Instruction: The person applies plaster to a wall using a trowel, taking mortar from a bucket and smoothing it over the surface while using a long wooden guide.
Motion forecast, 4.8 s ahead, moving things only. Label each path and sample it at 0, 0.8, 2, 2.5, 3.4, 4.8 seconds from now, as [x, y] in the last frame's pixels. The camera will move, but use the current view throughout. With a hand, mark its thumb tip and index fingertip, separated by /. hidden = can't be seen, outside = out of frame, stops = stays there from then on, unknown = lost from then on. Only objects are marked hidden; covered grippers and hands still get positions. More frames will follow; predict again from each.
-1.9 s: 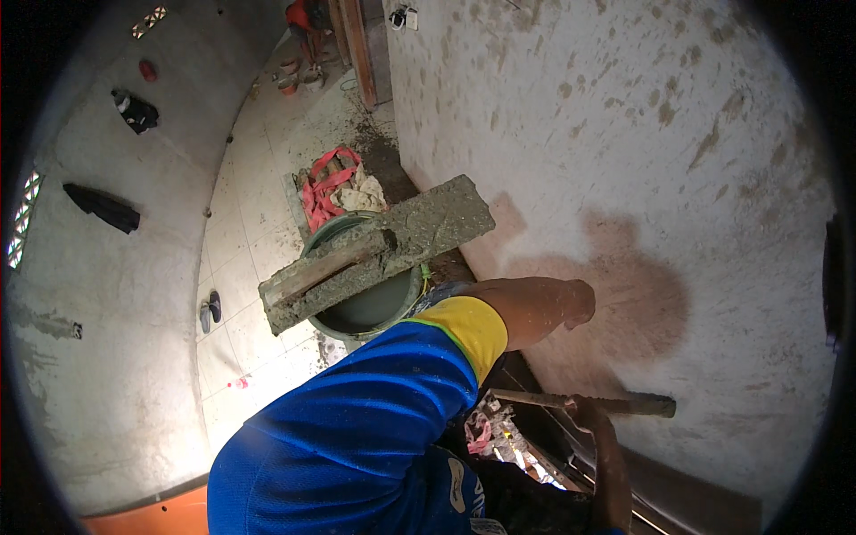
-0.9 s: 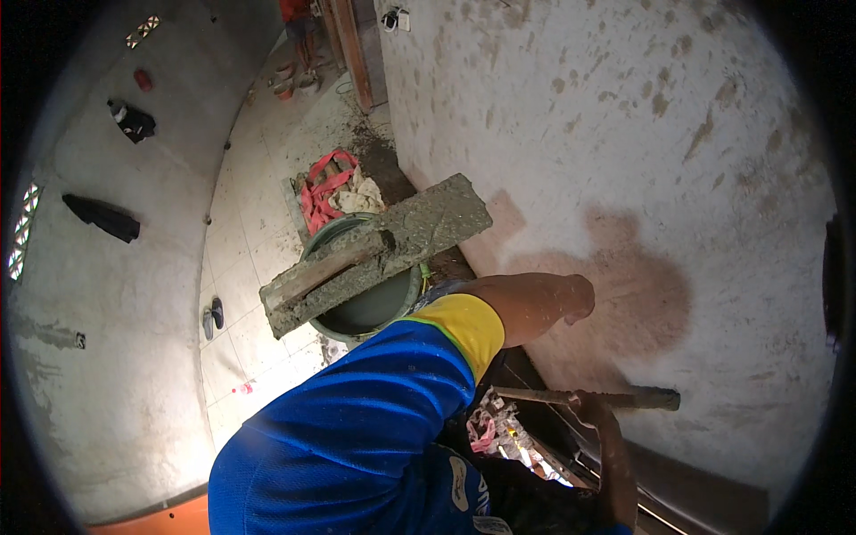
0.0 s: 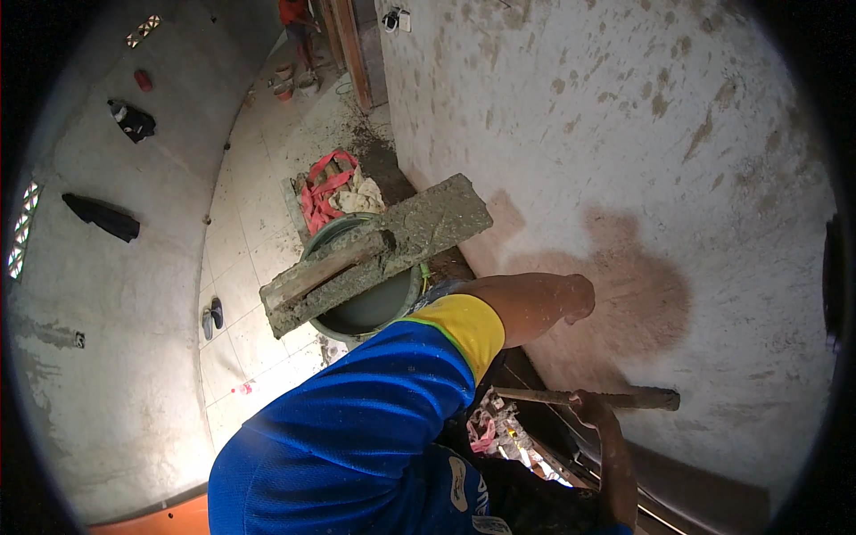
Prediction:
long mortar-stained wooden stick: [588, 399] [602, 402] [614, 432] [614, 423] [612, 424] [610, 409]
left hand: [566, 324]/[571, 313] [560, 320]/[566, 308] [550, 288]/[535, 279] [562, 291]/[560, 291] [551, 297]/[554, 290] [553, 293]/[557, 286]
right hand: [573, 406]/[575, 400] [562, 396]/[564, 389] [580, 357]/[579, 348] [568, 396]/[567, 390] [568, 391]/[570, 379] [556, 386]/[555, 378]

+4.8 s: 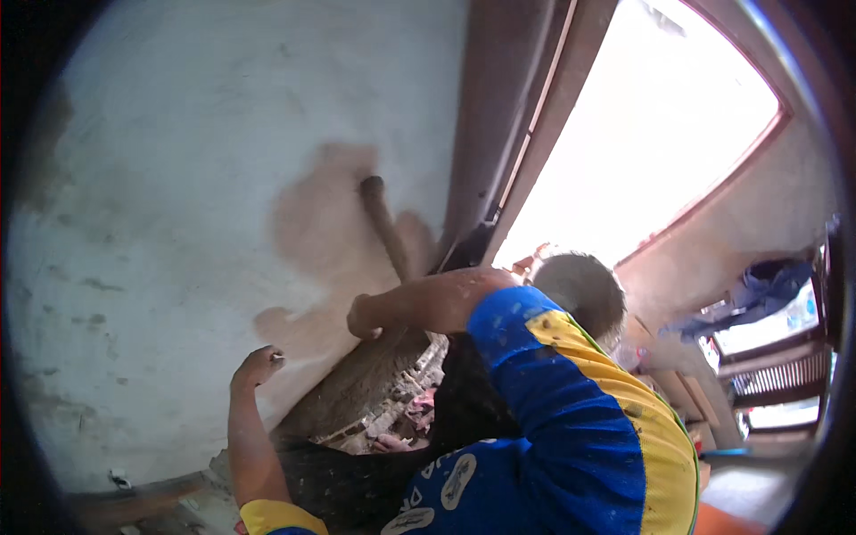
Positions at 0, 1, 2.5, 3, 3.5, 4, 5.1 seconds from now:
long mortar-stained wooden stick: [399, 258] [399, 267] [381, 271] [390, 293] stops
left hand: [286, 359]/[282, 350] [301, 349]/[297, 343] [294, 353]/[289, 340] [301, 343]/[294, 332] [301, 337]/[294, 328] [302, 345]/[295, 337] unknown
right hand: [378, 332]/[371, 334] [396, 318]/[391, 320] [388, 321]/[382, 323] [394, 318]/[389, 314] stops

